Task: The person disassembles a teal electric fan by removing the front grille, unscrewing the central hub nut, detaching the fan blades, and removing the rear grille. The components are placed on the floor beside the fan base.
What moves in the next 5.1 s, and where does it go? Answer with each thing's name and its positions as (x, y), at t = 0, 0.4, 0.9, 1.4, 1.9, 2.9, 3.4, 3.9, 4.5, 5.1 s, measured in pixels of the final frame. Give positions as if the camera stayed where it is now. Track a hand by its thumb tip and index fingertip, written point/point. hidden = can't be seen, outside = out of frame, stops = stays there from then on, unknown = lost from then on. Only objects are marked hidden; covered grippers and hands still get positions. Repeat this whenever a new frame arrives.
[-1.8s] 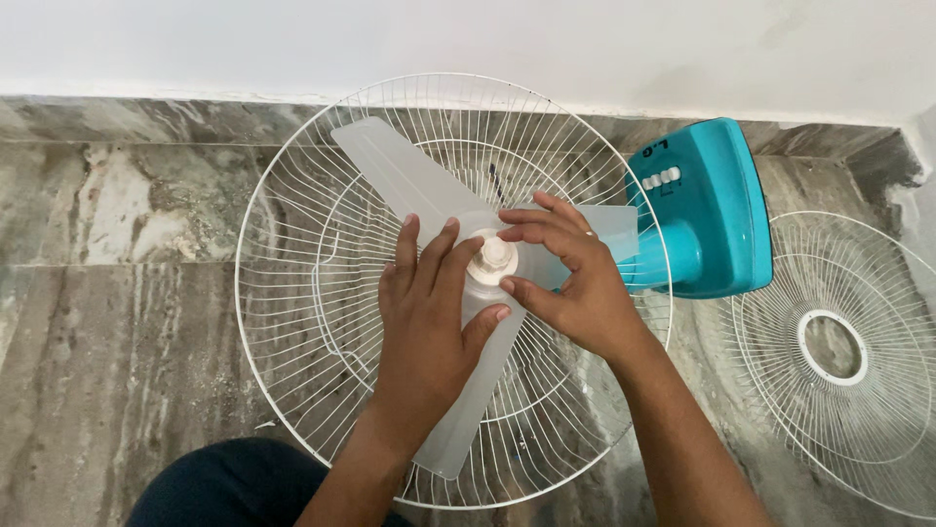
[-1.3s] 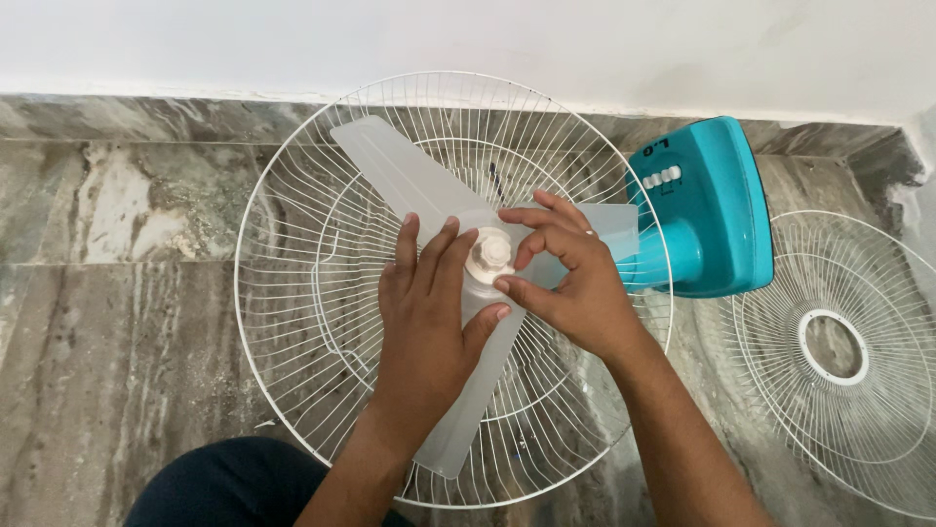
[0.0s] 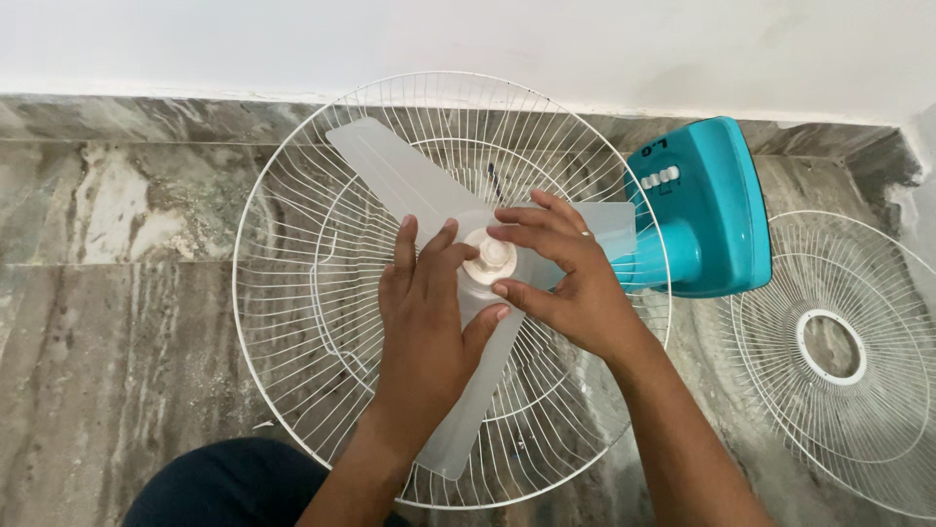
right hand: (492, 295)/(490, 234) (488, 298)/(502, 244) (490, 295)/(511, 254) (489, 300)/(498, 245) (492, 301)/(500, 225) (493, 296)/(513, 251) (488, 299)/(490, 233) (490, 295)/(511, 254) (492, 299)/(501, 244) (491, 301)/(491, 231)

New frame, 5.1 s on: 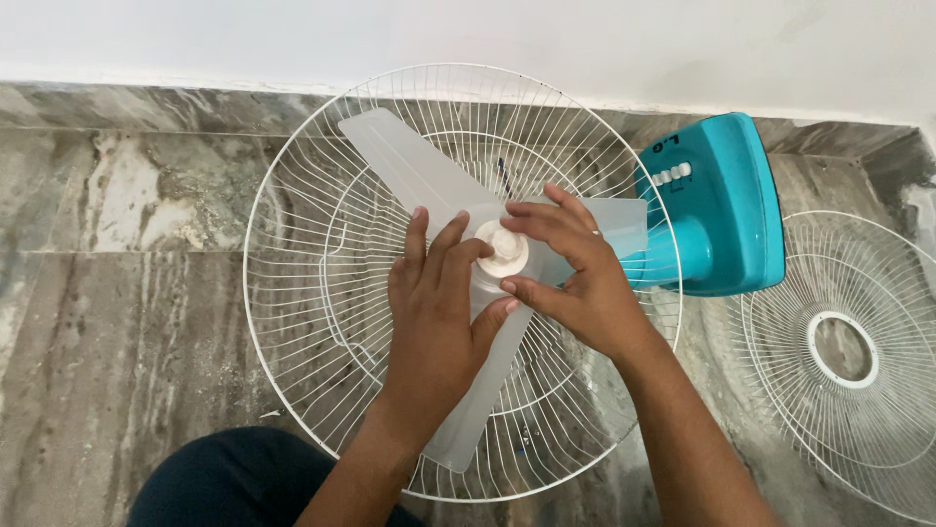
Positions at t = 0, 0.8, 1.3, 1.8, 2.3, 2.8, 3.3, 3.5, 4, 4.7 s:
right hand: (502, 294)/(503, 224) (504, 284)/(507, 231) (508, 289)/(510, 238) (506, 288)/(524, 253) (505, 290)/(508, 233) (507, 291)/(515, 240) (507, 290)/(518, 245) (507, 290)/(518, 247) (507, 289)/(520, 248) (506, 284)/(524, 242)

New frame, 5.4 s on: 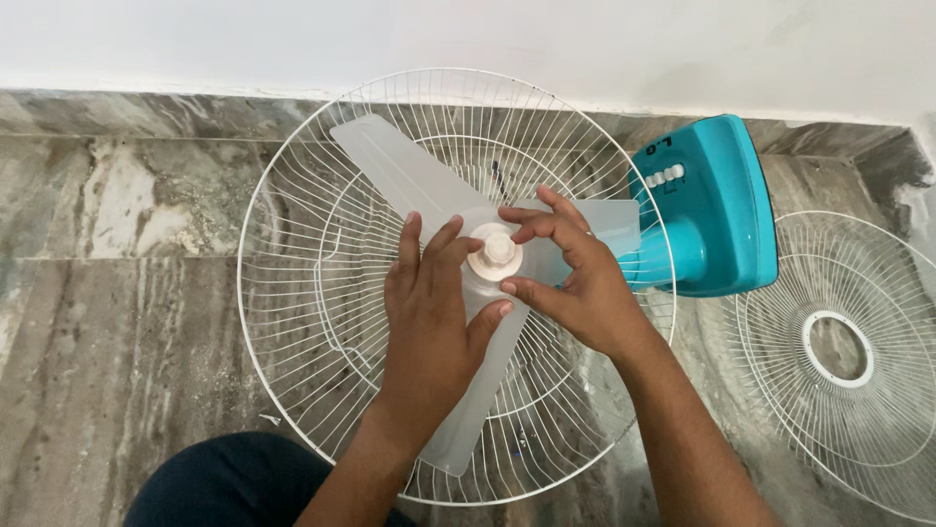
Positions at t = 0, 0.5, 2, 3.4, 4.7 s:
white plastic hub nut: (496, 252) (497, 252) (496, 252) (498, 245) (591, 304)
translucent three-blade fan propeller: (493, 262) (494, 263) (493, 262) (495, 261) (462, 203)
left hand: (511, 303)/(475, 242) (510, 303)/(477, 239) (510, 303)/(475, 245) (512, 302)/(476, 242) (569, 331)/(567, 271)
right hand: (499, 292)/(511, 248) (498, 295)/(499, 234) (497, 295)/(495, 233) (496, 270)/(506, 231) (590, 316)/(591, 263)

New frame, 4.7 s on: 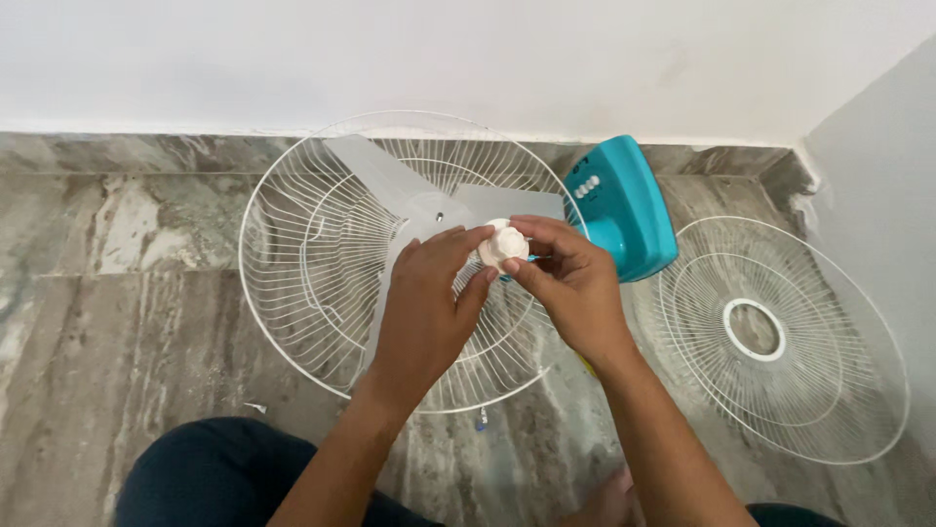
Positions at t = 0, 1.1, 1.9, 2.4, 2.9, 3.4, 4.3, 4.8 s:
white plastic hub nut: (503, 244) (752, 319) (722, 339) (722, 347) (721, 355) stops
translucent three-blade fan propeller: (434, 221) (434, 221) (434, 221) (434, 221) (434, 221) (434, 221) (453, 228) (449, 234)
left hand: (493, 270)/(489, 229) (790, 345)/(791, 304) (728, 346)/(734, 330) (730, 350)/(736, 337) (733, 314)/(757, 283) (520, 257)/(522, 224) (443, 225)/(427, 187) (393, 190)/(345, 162)
right hand: (512, 265)/(511, 228) (793, 339)/(795, 322) (734, 352)/(751, 342) (722, 359)/(748, 347) (773, 302)/(784, 286) (583, 250)/(589, 227) (450, 245)/(446, 202) (451, 243)/(453, 203)

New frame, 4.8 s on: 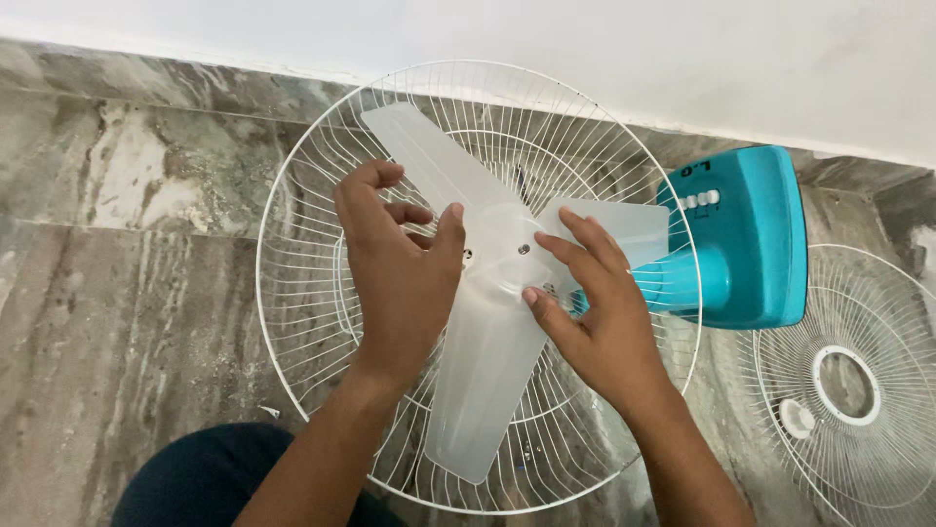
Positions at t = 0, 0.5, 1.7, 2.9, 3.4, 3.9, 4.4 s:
translucent three-blade fan propeller: (512, 255) (521, 259) (522, 258) (534, 254) (533, 250) (647, 228) (902, 321)
left hand: (463, 214)/(400, 164) (517, 259)/(527, 255) (516, 254)/(534, 257) (534, 256)/(547, 252) (533, 259)/(540, 253) (610, 365)/(598, 338) (899, 473)/(880, 420)
right hand: (529, 294)/(539, 237) (532, 298)/(543, 241) (540, 291)/(551, 235) (555, 284)/(563, 229) (591, 297)/(636, 249) (705, 360)/(708, 330) outside

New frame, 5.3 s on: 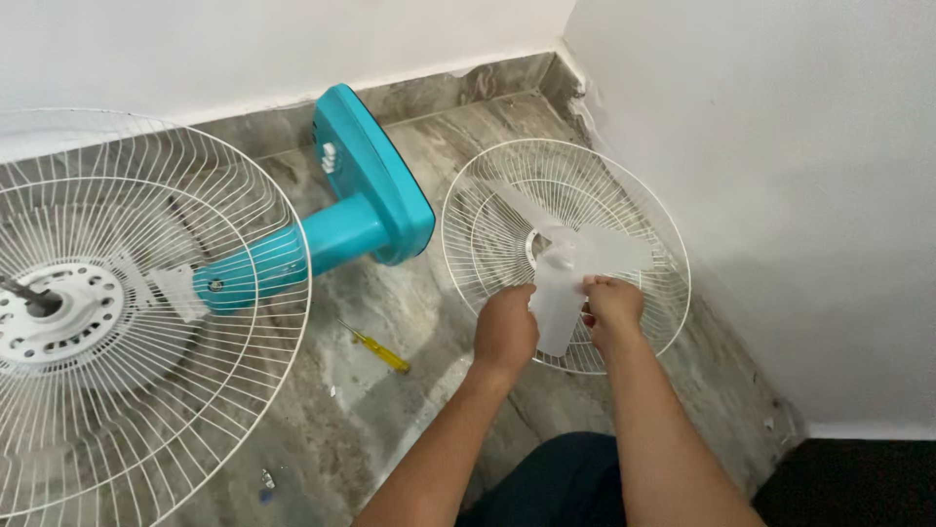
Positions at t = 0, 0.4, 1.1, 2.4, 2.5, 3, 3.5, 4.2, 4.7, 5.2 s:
left hand: (527, 310)/(534, 283) (515, 302)/(524, 280) (248, 317)/(240, 289) (30, 425)/outside (31, 425)/outside outside outside outside outside outside
right hand: (585, 277)/(584, 279) (585, 270)/(597, 272) (515, 252)/(527, 237) (78, 401)/(68, 345) (77, 408)/(62, 349) (89, 413)/(77, 362) (86, 404)/(65, 353) (213, 289)/(203, 243) (259, 290)/(266, 222) (255, 279)/(270, 221)

